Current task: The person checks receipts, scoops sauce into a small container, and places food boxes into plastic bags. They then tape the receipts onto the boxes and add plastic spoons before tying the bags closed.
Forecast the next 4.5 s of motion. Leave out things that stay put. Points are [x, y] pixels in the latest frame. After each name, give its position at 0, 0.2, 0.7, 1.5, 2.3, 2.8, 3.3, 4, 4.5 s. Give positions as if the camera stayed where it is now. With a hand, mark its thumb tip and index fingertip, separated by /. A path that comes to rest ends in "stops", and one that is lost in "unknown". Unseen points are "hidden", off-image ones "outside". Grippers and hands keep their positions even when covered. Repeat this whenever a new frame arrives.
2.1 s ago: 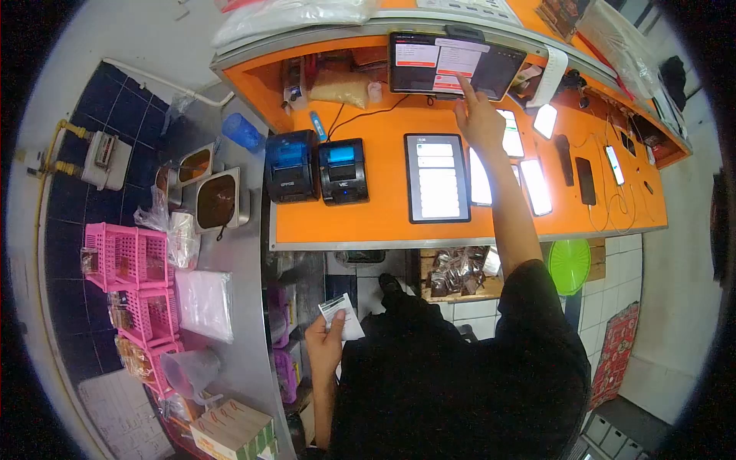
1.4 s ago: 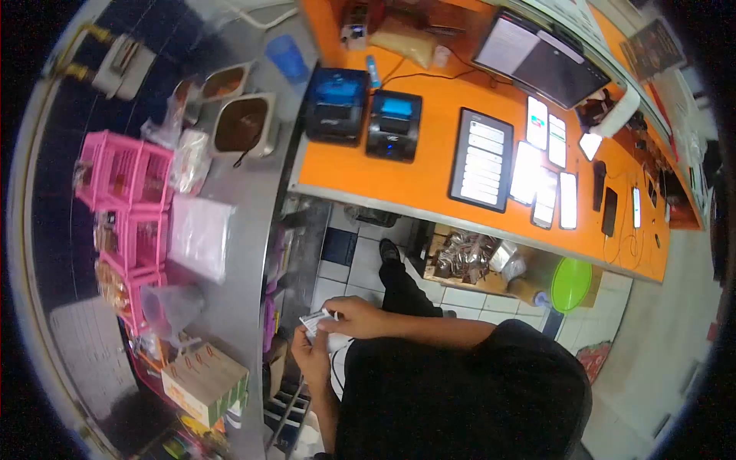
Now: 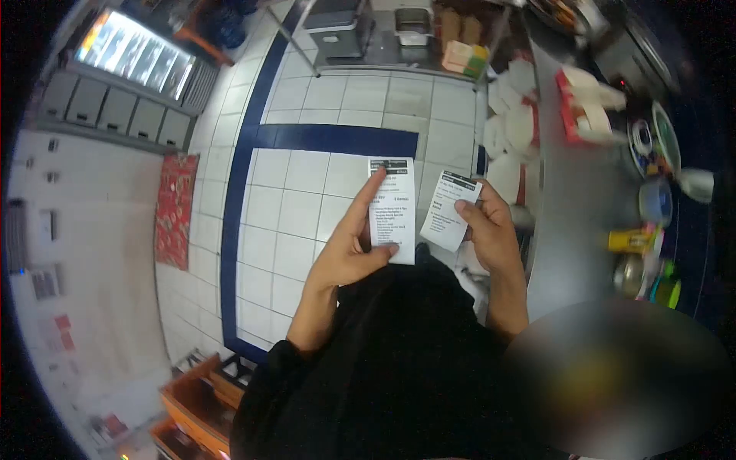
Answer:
long printed receipt: [392, 210] [365, 74] hidden hidden hidden hidden hidden hidden hidden
short printed receipt: [450, 210] [433, 97] outside hidden hidden hidden hidden hidden hidden
curled printed receipt: hidden hidden hidden hidden [588, 122] [588, 122] [588, 122] [588, 122] [548, 294]
takeaway box with rice and large chicken piece: [589, 90] [589, 90] [589, 90] [589, 90] [589, 90] [589, 90] [597, 117] [580, 316] [569, 336]
takeaway box with rice and drumstick: [588, 123] [588, 123] [588, 123] [588, 123] [588, 123] [588, 123] [575, 78] [588, 226] [593, 285]
left hand: [391, 251]/[382, 171] [371, 109]/[360, 69] outside unknown
right hand: [458, 198]/[453, 186] [439, 79]/[432, 71] outside unknown

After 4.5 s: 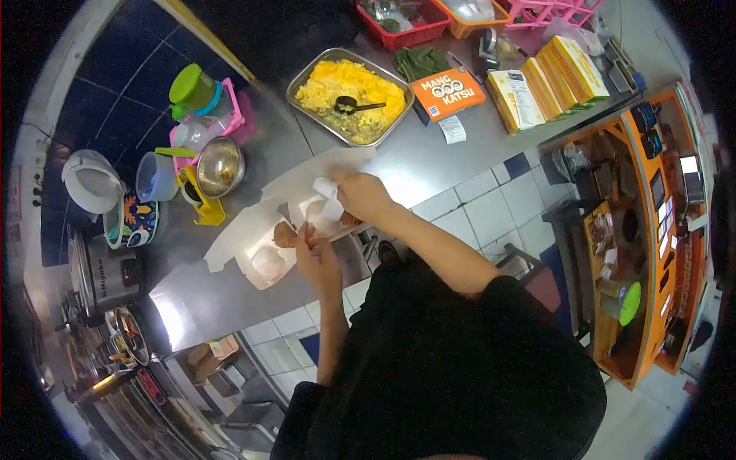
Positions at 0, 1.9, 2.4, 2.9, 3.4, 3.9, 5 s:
curled printed receipt: [328, 195] [344, 202] [381, 330] [455, 248] [412, 264] [396, 241] hidden
sealed orange sauce packet: hidden hidden hidden hidden [623, 138] [367, 257] hidden
left hand: [321, 230]/[305, 219] [508, 91]/[493, 88] [581, 130]/[581, 120] [599, 94]/[600, 100] [528, 227]/[523, 218] [463, 336]/[462, 316] [306, 209]/[296, 210]
right hand: [343, 193]/[337, 179] [601, 17]/[598, 14] outside [592, 13]/[587, 9] [615, 127]/[608, 124] [408, 242]/[392, 230] [539, 181]/[531, 180]

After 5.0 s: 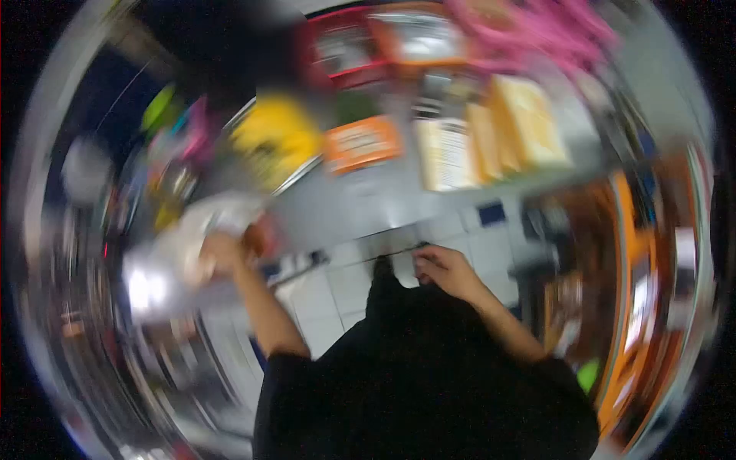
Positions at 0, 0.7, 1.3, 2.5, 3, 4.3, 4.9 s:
small clear zip bag for sauce: hidden hidden hidden hidden [545, 349] [633, 176] [640, 157]
left hand: [225, 231]/[218, 231] [310, 223]/[292, 212] [461, 266]/[451, 263] [470, 260]/[459, 263] [497, 269]/[486, 269] [636, 174]/[629, 173] [641, 156]/[639, 157]
right hand: [420, 261]/[416, 257] [539, 291]/[532, 289] [557, 344]/[559, 348] [556, 346]/[556, 348] [547, 347]/[547, 352] [635, 175]/[637, 169] [641, 157]/[640, 154]

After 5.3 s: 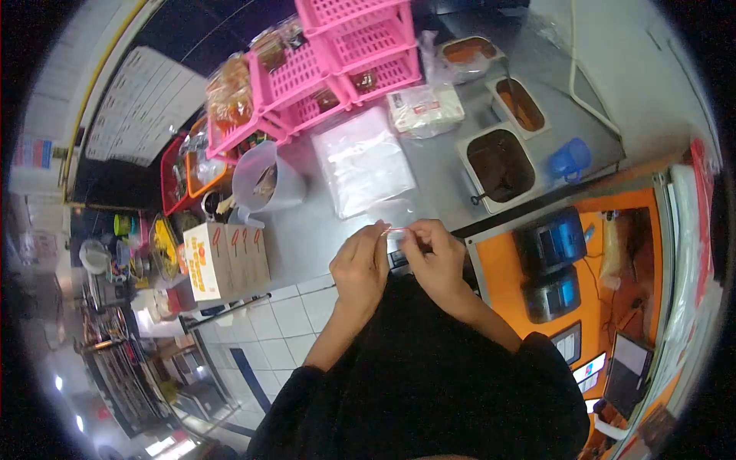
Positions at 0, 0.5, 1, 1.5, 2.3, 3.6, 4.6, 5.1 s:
small clear zip bag for sauce: [393, 224] [384, 258] [412, 196] [415, 207] [444, 213] [495, 105] [517, 100] [516, 93]
black sauce ladle: [512, 94] [512, 94] [513, 90] [514, 86] [524, 85] [538, 101] [548, 75] [560, 64]
left hand: [383, 229]/[376, 221] [376, 242]/[373, 250] [409, 224]/[383, 202] [399, 192]/[404, 197] [432, 197]/[436, 202] [490, 94]/[493, 96] [502, 85]/[510, 88] [494, 70]/[517, 73]
right hand: [407, 229]/[416, 225] [399, 234]/[398, 252] [424, 191]/[439, 170] [513, 60]/[523, 64] [525, 75]/[524, 80] [544, 80]/[544, 83] [563, 60]/[563, 69] [574, 53]/[572, 60]

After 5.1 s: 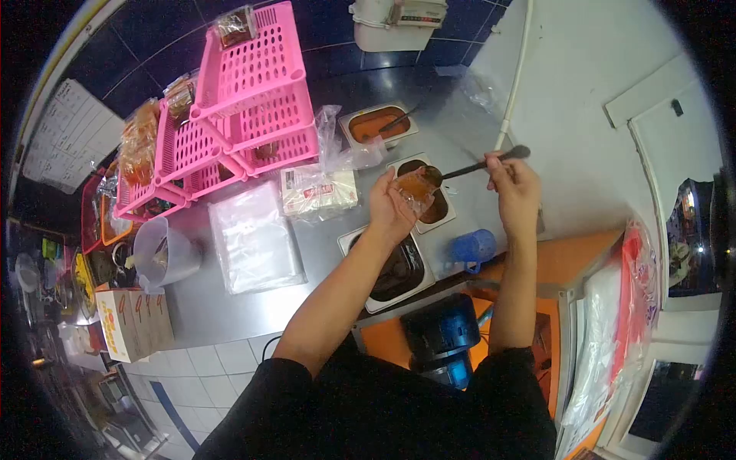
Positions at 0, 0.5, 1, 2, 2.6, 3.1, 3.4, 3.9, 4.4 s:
small clear zip bag for sauce: [413, 191] [413, 191] [391, 184] [211, 385] [170, 416] [120, 396] [102, 380] [89, 373] [87, 372]
black sauce ladle: [469, 169] [477, 181] [467, 185] hidden hidden hidden hidden hidden hidden
left hand: [391, 164]/[420, 166] [384, 164]/[414, 167] [353, 172]/[384, 170] [179, 412]/[177, 407] [149, 436]/[148, 435] [102, 412]/[103, 411] [82, 389]/[83, 387] [69, 373]/[71, 371] [67, 371]/[69, 370]
right hand: [491, 156]/[488, 162] [510, 175]/[504, 177] [498, 179]/[492, 182] [176, 406]/[179, 407] [148, 431]/[147, 429] [99, 405]/[97, 403] [79, 382]/[83, 383] [68, 371]/[71, 372] [68, 373]/[68, 371]

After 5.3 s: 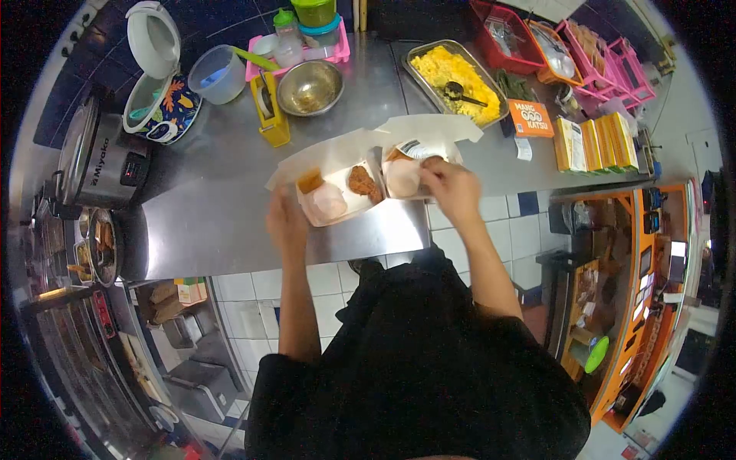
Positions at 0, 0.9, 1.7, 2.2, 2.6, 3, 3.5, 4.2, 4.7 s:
curled printed receipt: [414, 149] [425, 156] [511, 160] stops
takeaway box with rice and large chicken piece: [416, 168] [431, 164] stops
thin pen: hidden hidden hidden [504, 152] [503, 160] [494, 187] [496, 187] [496, 193] [488, 194]
left hand: [290, 188]/[289, 181] [407, 146]/[396, 151] [497, 153]/[492, 135] [496, 145]/[489, 149] [506, 154]/[498, 160] [501, 175]/[495, 173] [503, 172]/[497, 171] [500, 178]/[495, 177] [494, 179]/[489, 180]
right hand: [427, 168]/[433, 173] [542, 90]/[543, 92] [536, 92]/[536, 93] [510, 158]/[505, 158] [506, 176]/[500, 164] [503, 179]/[507, 158] stops

